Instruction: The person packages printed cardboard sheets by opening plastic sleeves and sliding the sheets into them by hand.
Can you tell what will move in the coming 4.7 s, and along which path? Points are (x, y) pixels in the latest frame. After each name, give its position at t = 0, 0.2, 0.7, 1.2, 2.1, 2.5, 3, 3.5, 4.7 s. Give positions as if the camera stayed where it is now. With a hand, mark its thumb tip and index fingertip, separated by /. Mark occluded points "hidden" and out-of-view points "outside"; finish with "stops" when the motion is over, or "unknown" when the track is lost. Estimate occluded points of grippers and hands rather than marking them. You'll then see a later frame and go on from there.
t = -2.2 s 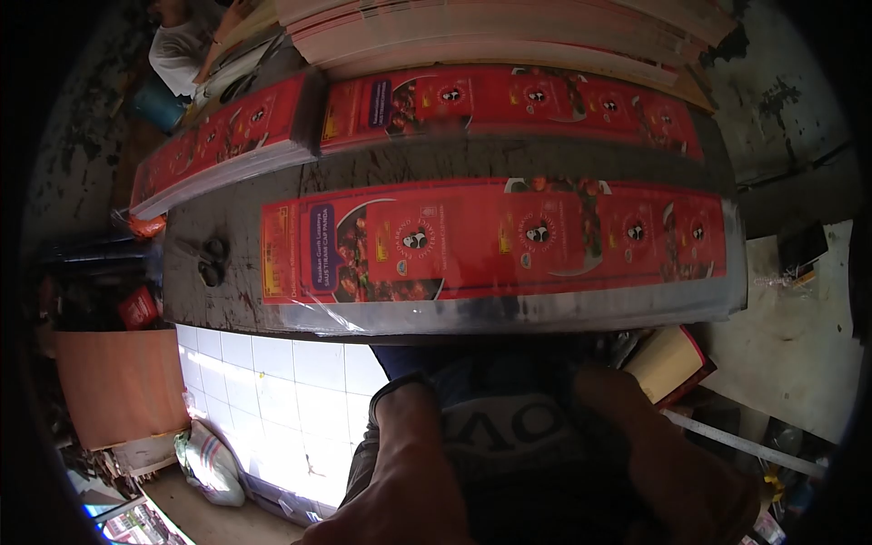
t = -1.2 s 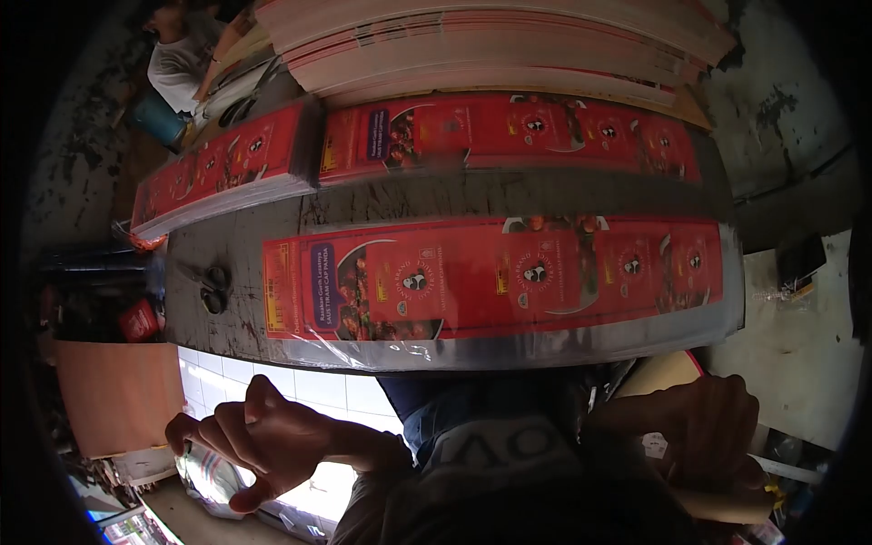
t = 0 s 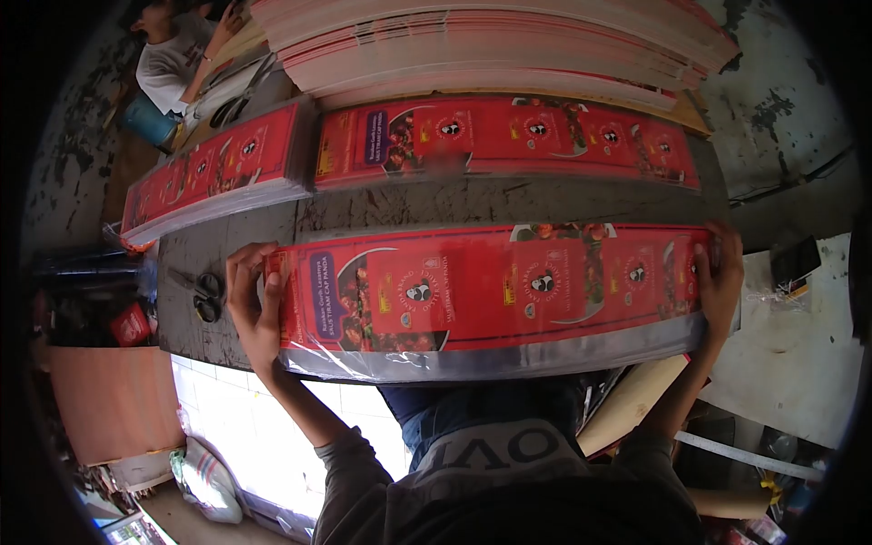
right hand: (703, 245)/(710, 223) (704, 245)/(711, 223) (700, 242)/(710, 224) (701, 241)/(711, 227) (685, 259)/(702, 225) (471, 443)/(505, 317) (469, 439)/(460, 423) (413, 489)/(411, 416) (748, 266)/(738, 270)

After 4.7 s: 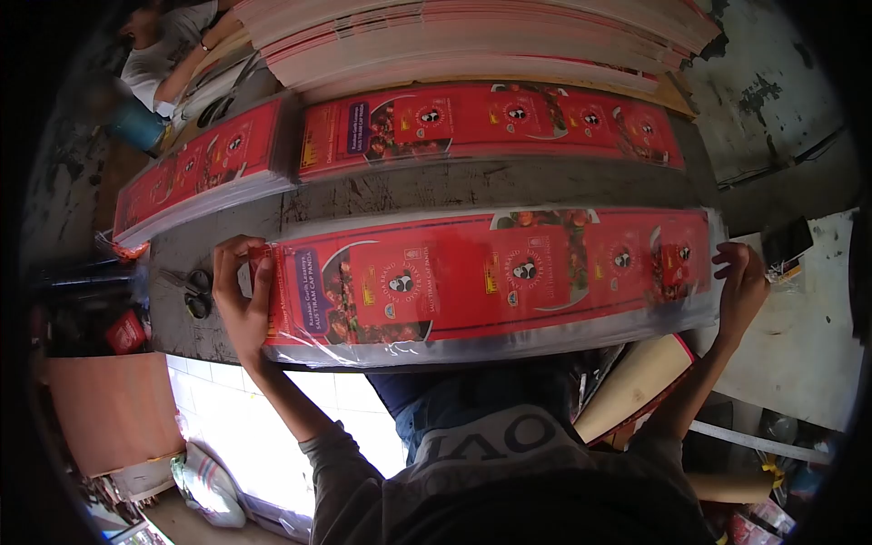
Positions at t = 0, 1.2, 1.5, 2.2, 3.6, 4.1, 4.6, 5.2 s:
red printed cardboard sheet: (488, 274) (481, 277) (479, 282) (479, 288) (467, 298) (456, 308) (447, 301) (447, 297)
clear plastic sleeve: (488, 274) (481, 274) (479, 278) (479, 283) (466, 292) (454, 301) (445, 295) (446, 292)
left hand: (263, 257)/(257, 245) (262, 244)/(259, 247) (258, 244)/(256, 247) (256, 243)/(254, 246) (435, 237)/(422, 220) (442, 258)/(420, 242) (439, 254)/(415, 236) unknown
right hand: (736, 242)/(727, 248) (685, 219)/(692, 215) (689, 216)/(696, 216) (687, 215)/(694, 215) (498, 276)/(494, 236) (510, 321)/(491, 272) (492, 310)/(463, 317) (496, 313)/(493, 313)

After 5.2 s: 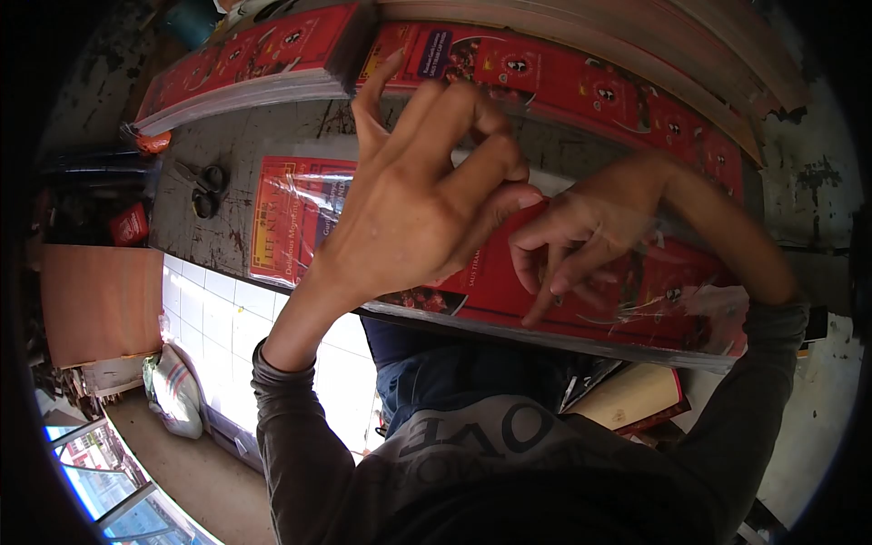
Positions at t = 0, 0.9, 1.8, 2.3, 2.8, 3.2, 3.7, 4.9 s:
red printed cardboard sheet: (499, 259) (505, 259) (522, 258) (526, 265) (520, 260) (526, 270) (508, 275) (564, 267)
clear plastic sleeve: (499, 252) (505, 252) (522, 251) (527, 257) (521, 253) (526, 263) (508, 266) (566, 259)
right hand: (552, 293)/(542, 291) (563, 242)/(537, 236) (640, 85)/(622, 96) (580, 212)/(527, 233) (682, 60)/(684, 51) (594, 65)/(495, 189) (552, 230)/(528, 302) (473, 375)/(513, 262)

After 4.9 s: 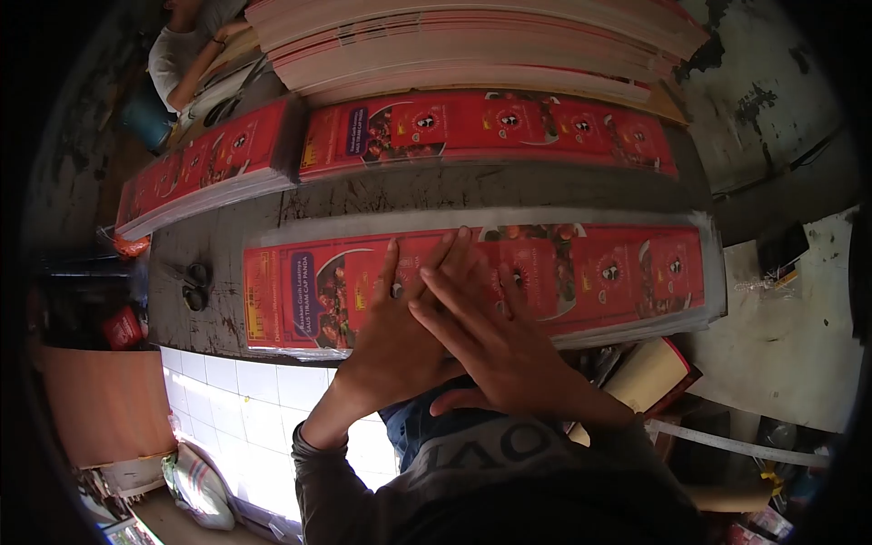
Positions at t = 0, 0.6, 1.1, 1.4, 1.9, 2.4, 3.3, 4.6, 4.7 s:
red printed cardboard sheet: (490, 282) (469, 285) (466, 285) (466, 285) (464, 286) (456, 288) (475, 373) (480, 312) (485, 308)
clear plastic sleeve: (490, 275) (468, 278) (466, 278) (466, 278) (464, 279) (455, 279) (475, 373) (481, 303) (486, 300)
left hand: (485, 357)/(481, 260) (286, 270)/(262, 220) (265, 248)/(261, 220) (262, 244)/(252, 241) (239, 245)/(228, 246) (187, 275)/(178, 270) (250, 414)/(261, 394) (218, 303)/(257, 261) (240, 318)/(271, 265)
right hand: (435, 390)/(440, 289) (707, 242)/(714, 222) (669, 236)/(676, 199) (666, 232)/(669, 218) (693, 218)/(696, 219) (729, 255)/(730, 258) (726, 318)/(730, 296) (407, 401)/(425, 340) (428, 403)/(446, 338)

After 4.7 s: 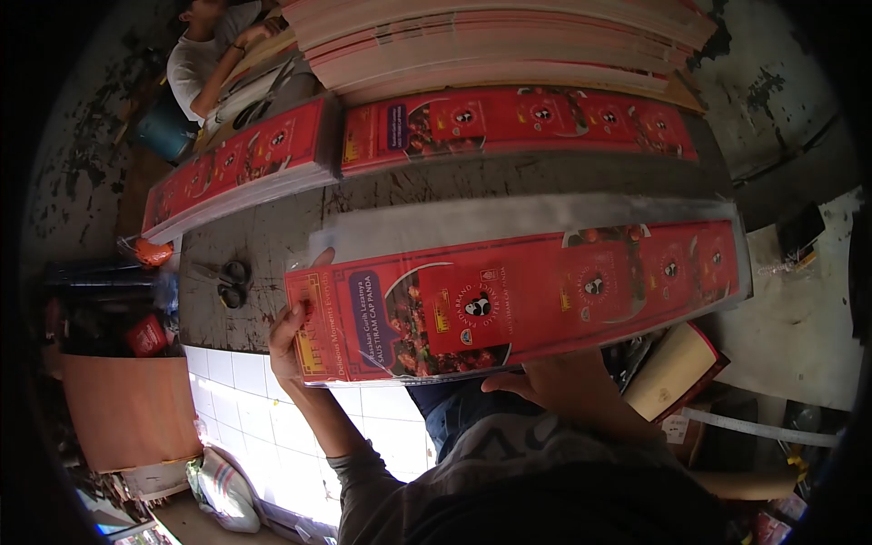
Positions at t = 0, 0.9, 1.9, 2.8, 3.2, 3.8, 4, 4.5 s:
red printed cardboard sheet: (531, 293) (530, 212) (523, 120) (508, 116) stops
clear plastic sleeve: (531, 285) (530, 204) (523, 120) (508, 115) stops
clear plastic sleeve: (542, 269) (542, 269) (542, 269) (542, 269) (542, 269) (533, 262) (528, 256) (527, 254)
left hand: (291, 307)/(319, 256) (231, 216)/(250, 197) (416, 167)/(422, 117) (478, 374)/(501, 298) (523, 350)/(529, 255) (449, 277)/(438, 230) (422, 257)/(414, 226) (406, 252)/(406, 226)
right hand: (484, 385)/(501, 320) (789, 206)/(770, 184) (678, 112)/(680, 118) (715, 30)/(694, 1) (586, 280)/(583, 218) (572, 257)/(580, 205) stops

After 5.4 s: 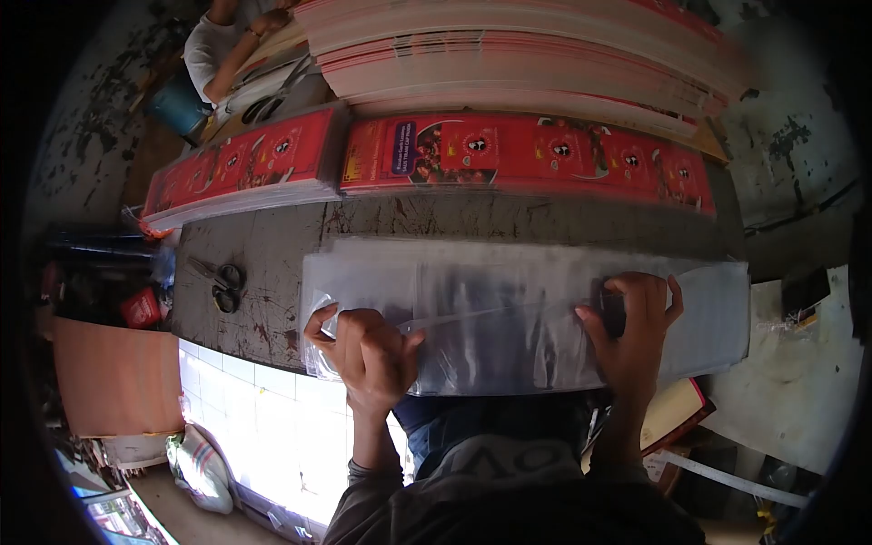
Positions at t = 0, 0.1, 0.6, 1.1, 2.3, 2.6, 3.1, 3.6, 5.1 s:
red printed cardboard sheet: hidden hidden hidden hidden outside outside outside outside (510, 323)
left hand: (425, 325)/(388, 328) (420, 305)/(386, 309) (420, 297)/(393, 293) (419, 294)/(393, 286) (422, 299)/(396, 294) (420, 300)/(397, 295) (421, 299)/(397, 294) (419, 299)/(400, 286) (408, 348)/(378, 313)
right hand: (577, 310)/(611, 288) (606, 303)/(639, 286) (726, 303)/(841, 319) (582, 21)/outside (631, 6)/outside (619, 16)/outside (606, 26)/outside (662, 42)/outside (426, 438)/(417, 344)

